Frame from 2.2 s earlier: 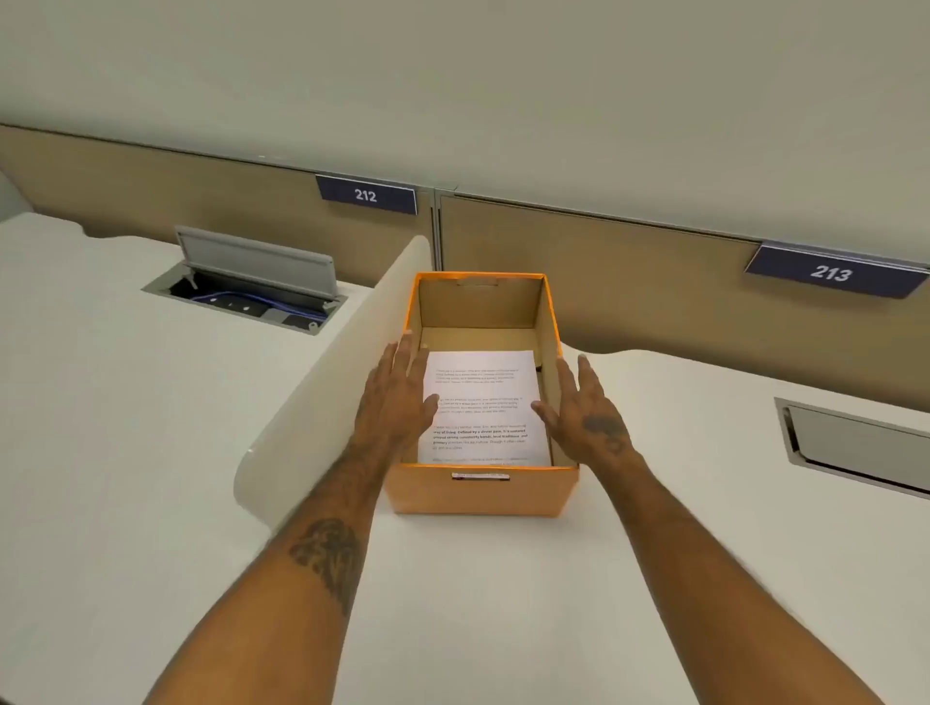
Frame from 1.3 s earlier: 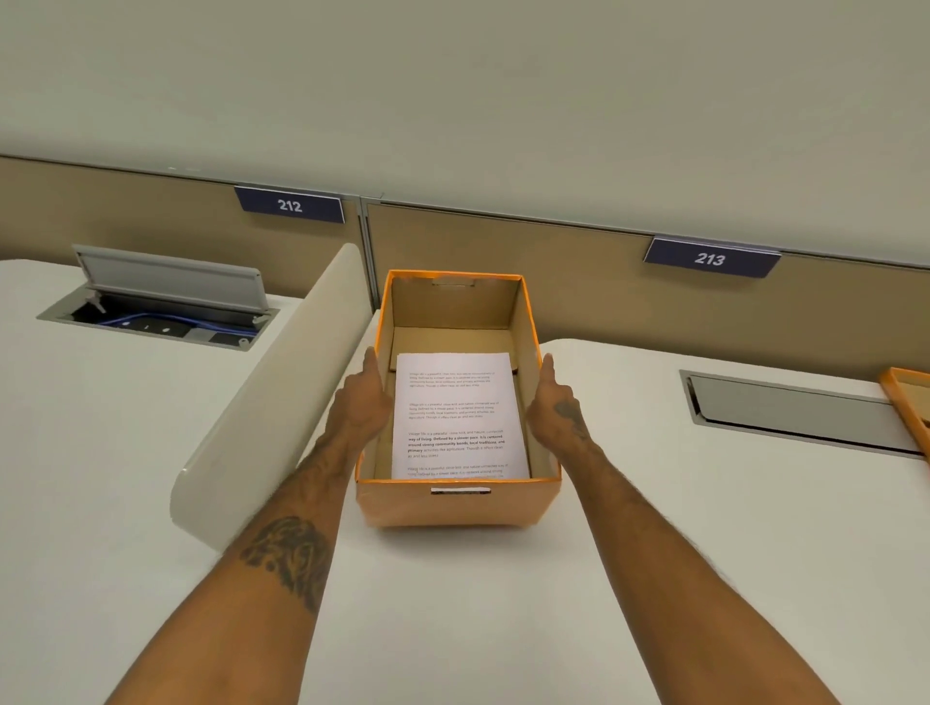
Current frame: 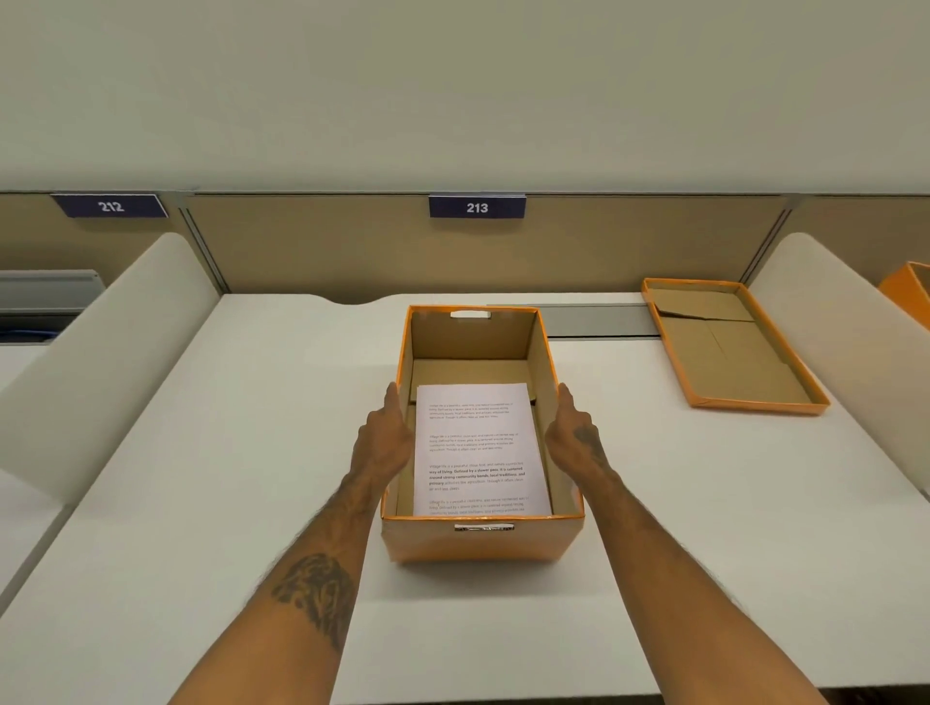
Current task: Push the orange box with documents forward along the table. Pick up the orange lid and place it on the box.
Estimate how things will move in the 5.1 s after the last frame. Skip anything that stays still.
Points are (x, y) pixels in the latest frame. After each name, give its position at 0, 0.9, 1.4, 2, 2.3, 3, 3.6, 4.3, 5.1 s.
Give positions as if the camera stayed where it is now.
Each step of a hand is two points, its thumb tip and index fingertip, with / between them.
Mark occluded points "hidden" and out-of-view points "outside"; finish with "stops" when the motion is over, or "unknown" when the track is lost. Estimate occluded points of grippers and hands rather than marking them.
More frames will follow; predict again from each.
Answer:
orange box lid: (729, 345) (729, 345) (729, 345) (729, 345) (729, 345) (663, 374) (661, 307) (548, 117) (484, 338)
left hand: (414, 426)/(392, 385) (434, 389)/(401, 348) (539, 358)/(511, 318) (686, 351)/(663, 317) (711, 358)/(689, 327) (688, 376)/(688, 353) (661, 333)/(663, 329) (653, 186)/(612, 115) (427, 326)/(419, 299)
right hand: (556, 426)/(569, 388) (560, 389)/(592, 366) (661, 385)/(689, 372) (786, 375)/(804, 368) (798, 370)/(815, 364) (792, 370)/(812, 362) (800, 304)/(787, 309) (624, 228)/(625, 208) (572, 330)/(568, 336)

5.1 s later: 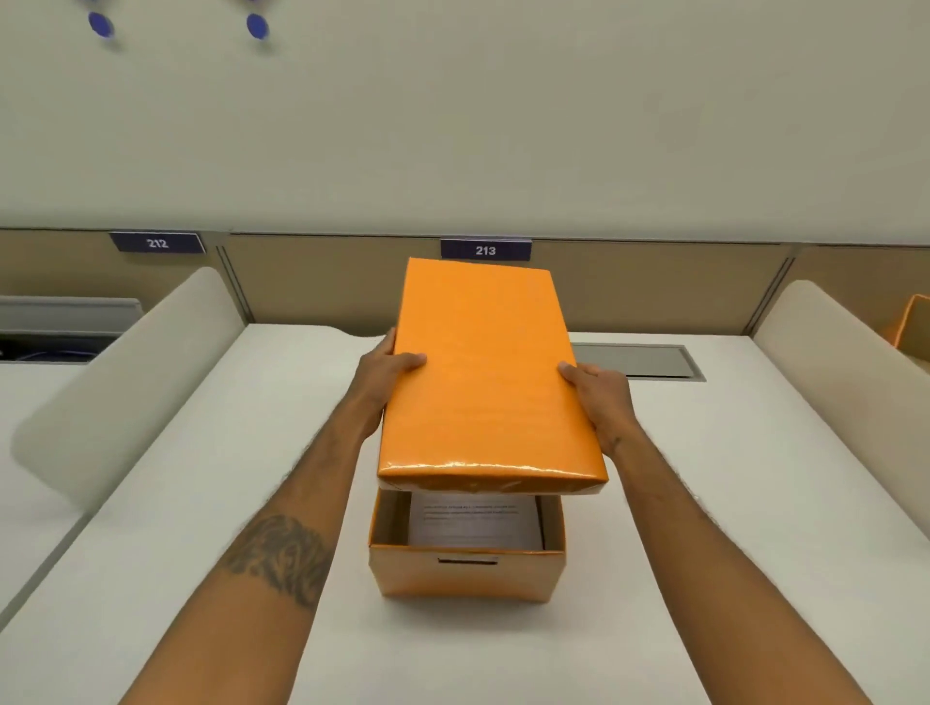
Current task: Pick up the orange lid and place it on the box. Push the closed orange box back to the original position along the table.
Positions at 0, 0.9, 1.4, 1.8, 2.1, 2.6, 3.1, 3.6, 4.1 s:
orange cardboard box with documents: (468, 535) (468, 535) (468, 535) (468, 535) (468, 535) (468, 535) (429, 578) (132, 515) (124, 395)
orange box lid: (487, 372) (472, 438) (471, 445) (471, 447) (470, 446) (472, 444) (442, 435) (273, 380) (227, 339)
left hand: (422, 357)/(418, 332) (414, 414)/(410, 400) (414, 426)/(409, 409) (411, 428)/(400, 416) (411, 427)/(393, 412) (414, 440)/(385, 426) (395, 447)/(353, 426) (212, 390)/(176, 363) (183, 349)/(147, 335)
right hand: (561, 365)/(558, 371) (541, 424)/(539, 427) (541, 432)/(539, 435) (542, 436)/(548, 436) (544, 437)/(554, 436) (547, 441)/(567, 433) (512, 443)/(527, 430) (340, 388)/(356, 374) (278, 340)/(301, 332)

